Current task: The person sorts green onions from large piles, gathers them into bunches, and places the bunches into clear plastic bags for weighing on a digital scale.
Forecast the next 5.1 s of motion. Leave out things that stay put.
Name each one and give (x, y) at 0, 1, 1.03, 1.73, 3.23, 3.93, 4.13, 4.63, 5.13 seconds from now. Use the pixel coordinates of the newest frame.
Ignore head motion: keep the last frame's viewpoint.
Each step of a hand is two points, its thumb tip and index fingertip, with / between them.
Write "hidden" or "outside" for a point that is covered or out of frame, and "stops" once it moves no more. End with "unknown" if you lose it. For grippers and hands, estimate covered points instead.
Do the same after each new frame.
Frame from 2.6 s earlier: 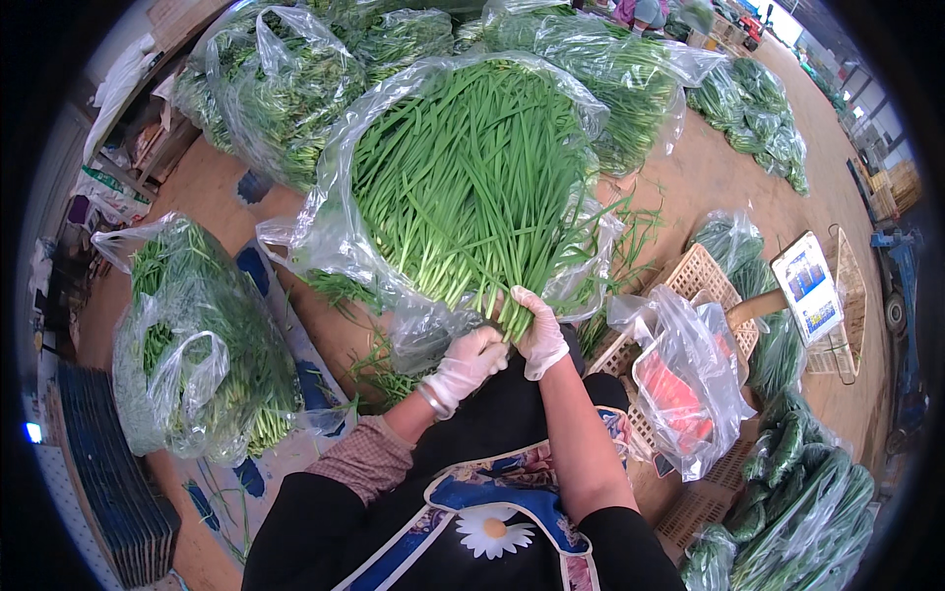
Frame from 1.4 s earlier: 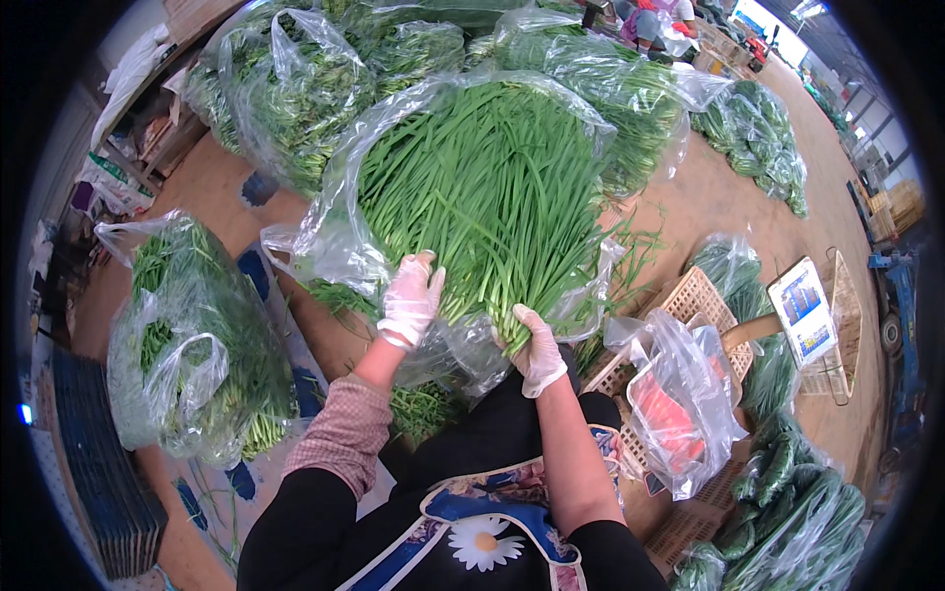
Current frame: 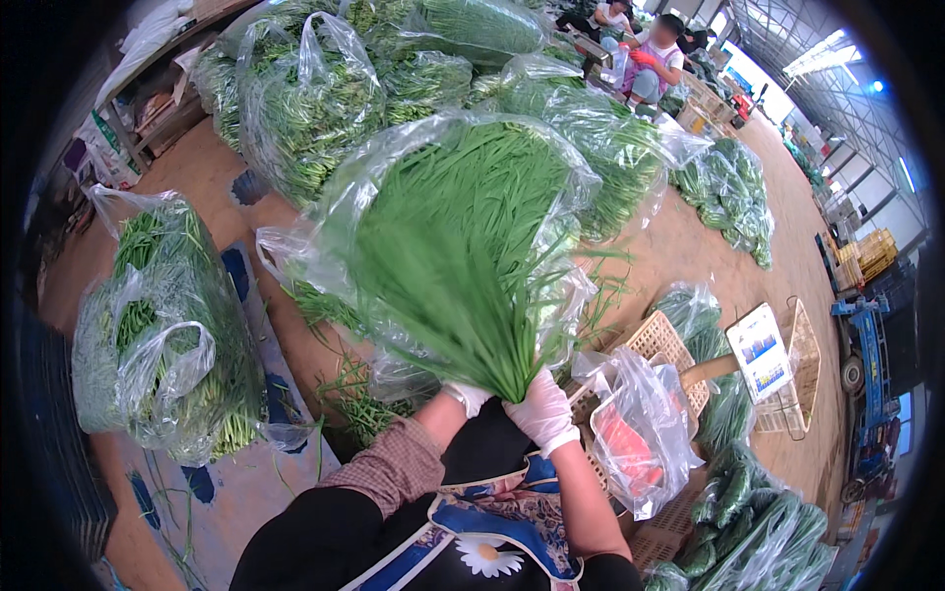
bunch of green onions: (458, 303) (580, 334) (584, 342) (634, 388) (651, 418) stops
clear plastic bag: (638, 426) (667, 431) (665, 433) (651, 394) (643, 421) stops
bunch of green onions: hidden hidden hidden hidden (477, 306) (494, 312) (494, 314) (519, 302) (515, 306)
left hand: (514, 354)/(514, 332) (563, 322)/(574, 340) (565, 322)/(576, 341) (633, 320)/(619, 349) (446, 343)/(442, 334) (442, 346)/(439, 345) (458, 357)/(455, 362) (460, 331)/(449, 339) (459, 357)/(455, 365)
right hand: (507, 396)/(534, 343) (616, 432)/(650, 390) (614, 433)/(648, 394) (642, 456)/(652, 444) (460, 341)/(460, 343) (474, 341)/(471, 345) stops

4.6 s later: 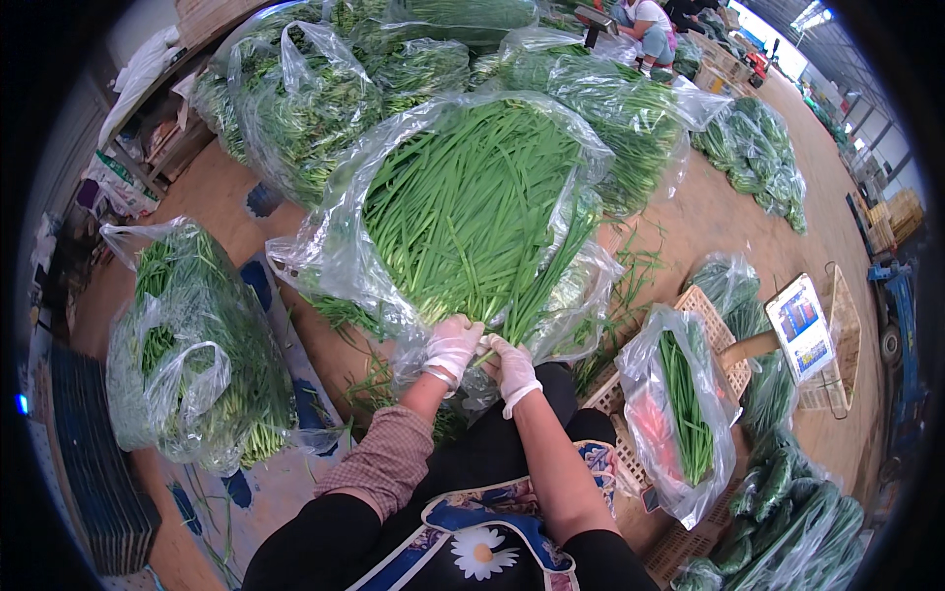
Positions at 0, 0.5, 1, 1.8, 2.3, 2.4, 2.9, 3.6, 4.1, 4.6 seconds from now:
bunch of green onions: (539, 288) (534, 293) (558, 293) (553, 293) (553, 293) (553, 293) (552, 293) (552, 293) (544, 293) (522, 278)
left hand: (479, 324)/(469, 333) (477, 353)/(473, 361) (450, 336)/(441, 336) (410, 400)/(407, 400) (426, 298)/(421, 302) (420, 293)/(420, 295) (385, 366)/(392, 359) (417, 305)/(404, 299) (447, 320)/(437, 299) (485, 344)/(480, 316)

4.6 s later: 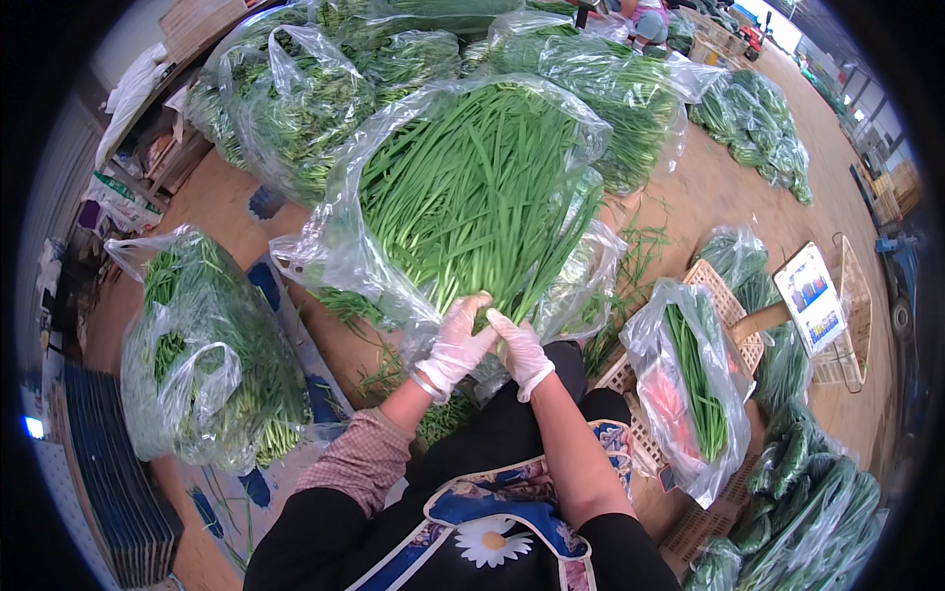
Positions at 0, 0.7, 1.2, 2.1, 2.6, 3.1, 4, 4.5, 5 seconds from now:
bunch of green onions: (524, 259) (529, 261) (519, 259) (535, 268) (532, 248) (524, 246) (473, 282) (558, 305) (699, 379)
left hand: (491, 326)/(484, 298) (492, 296)/(478, 292) (497, 370)/(491, 369) (467, 287)/(474, 287) (480, 320)/(476, 309) (495, 303)/(494, 300) (627, 366)/(597, 300) (622, 284)/(628, 280) (691, 311)/(689, 289)
right hand: (494, 315)/(493, 307) (492, 317)/(496, 307) (491, 314)/(496, 305) (510, 313)/(503, 310) (490, 315)/(492, 312) (543, 316)/(542, 314) (544, 361)/(541, 308) (639, 366)/(658, 321) (715, 432)/(745, 414)

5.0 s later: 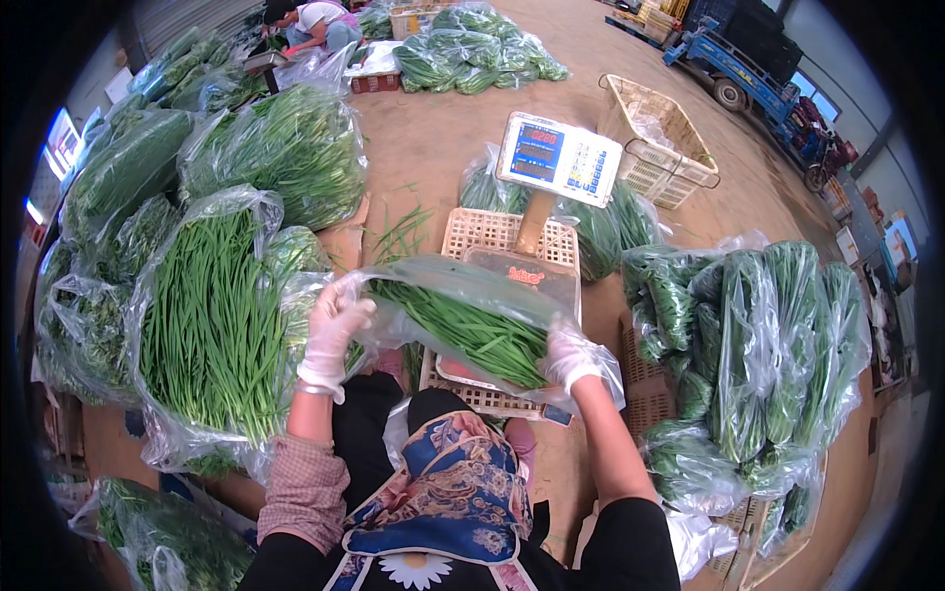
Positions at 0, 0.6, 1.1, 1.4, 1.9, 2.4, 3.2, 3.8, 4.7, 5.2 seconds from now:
clear plastic bag: (470, 328) (451, 333) (473, 338) (477, 337) (443, 369) (436, 372) (463, 342) (845, 260) hidden hidden
bunch of green onions: (461, 334) (463, 354) (461, 349) (463, 342) hidden hidden hidden hidden hidden hidden
clear plastic bag: hidden hidden hidden hidden hidden hidden hidden hidden (407, 432) (450, 441)
left hand: (370, 300)/(366, 280) (348, 370)/(307, 337) (371, 320)/(378, 318) (366, 287)/(382, 284) (491, 381)/(498, 388) (489, 382)/(503, 388) (358, 364)/(378, 361) (364, 362)/(379, 361) (329, 380)/(352, 368) (311, 375)/(350, 367)
right hand: (545, 352)/(563, 312) (567, 381)/(591, 340) (594, 389)/(608, 391) (645, 343)/(621, 333) (489, 403)/(485, 395) (497, 366)/(483, 349) (525, 365)/(516, 312) (863, 345)/(873, 312) (437, 391)/(434, 372) (435, 461)/(438, 462)

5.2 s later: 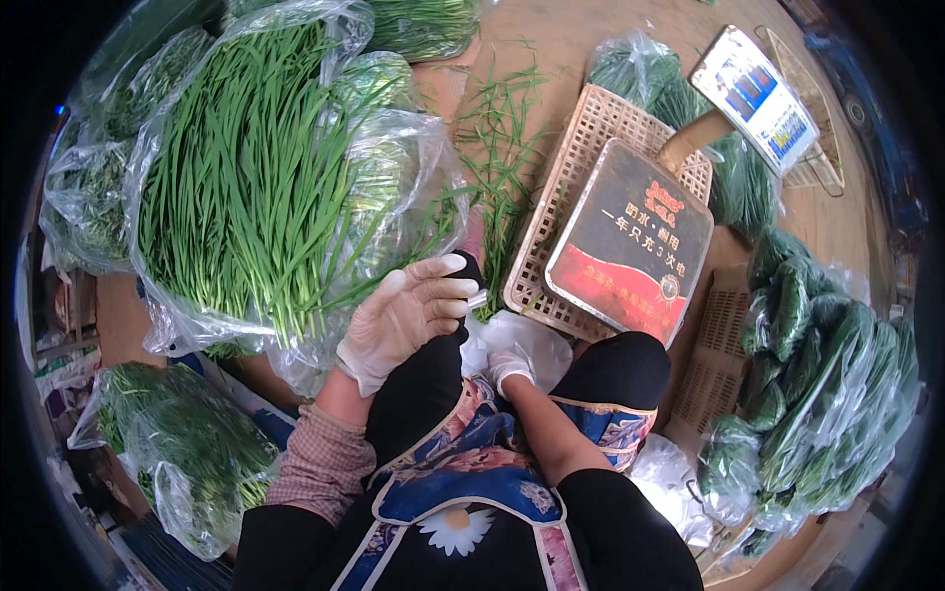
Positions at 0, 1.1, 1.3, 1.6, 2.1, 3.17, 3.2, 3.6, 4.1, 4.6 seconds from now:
clear plastic bag: (517, 347) (476, 320) (448, 288) (482, 360) (528, 367) (595, 270) (617, 276) (660, 270) (633, 273) (633, 273)
left hand: (396, 269)/(454, 262) (433, 317)/(427, 321) (356, 321)/(351, 303) (421, 364)/(419, 319) (522, 359)/(515, 357) (479, 313)/(411, 214) (536, 327)/(454, 195) (571, 135)/(569, 125) (373, 292)/(334, 254) (283, 307)/(254, 288)
right hand: (492, 365)/(492, 364) (478, 353)/(483, 339) (530, 312)/(524, 305) (616, 311)/(576, 315) (537, 323)/(544, 340) (749, 275)/(741, 268) (759, 272)/(752, 265) (772, 342)/(793, 315) (704, 332)/(757, 292) (347, 311)/(348, 305)

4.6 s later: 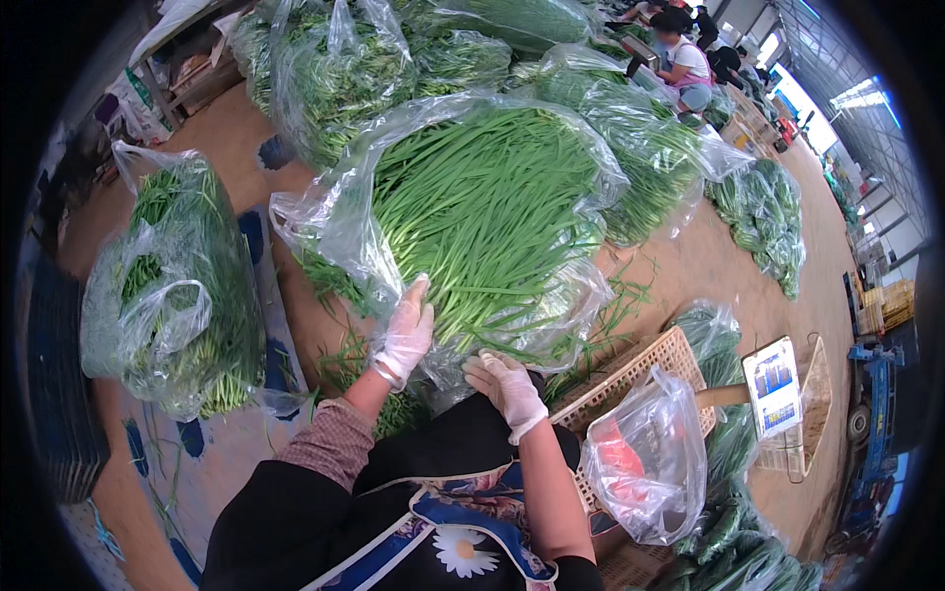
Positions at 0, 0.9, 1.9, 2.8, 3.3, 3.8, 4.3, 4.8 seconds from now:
bunch of green onions: hidden (519, 268) (472, 290) (468, 290) (456, 291) (456, 295) (462, 294) (457, 279)
left hand: (433, 310)/(421, 276) (499, 315)/(475, 293) (445, 334)/(477, 334) (446, 345)/(448, 336) (436, 336)/(444, 332) (440, 340)/(460, 340) (447, 346)/(452, 342) (438, 338)/(445, 334)
right hand: (487, 356)/(479, 351) (501, 323)/(484, 311) (461, 380)/(496, 337) (488, 354)/(496, 347) (452, 368)/(446, 354) (445, 362)/(466, 355) (452, 366)/(456, 368) (415, 431)/(414, 408)

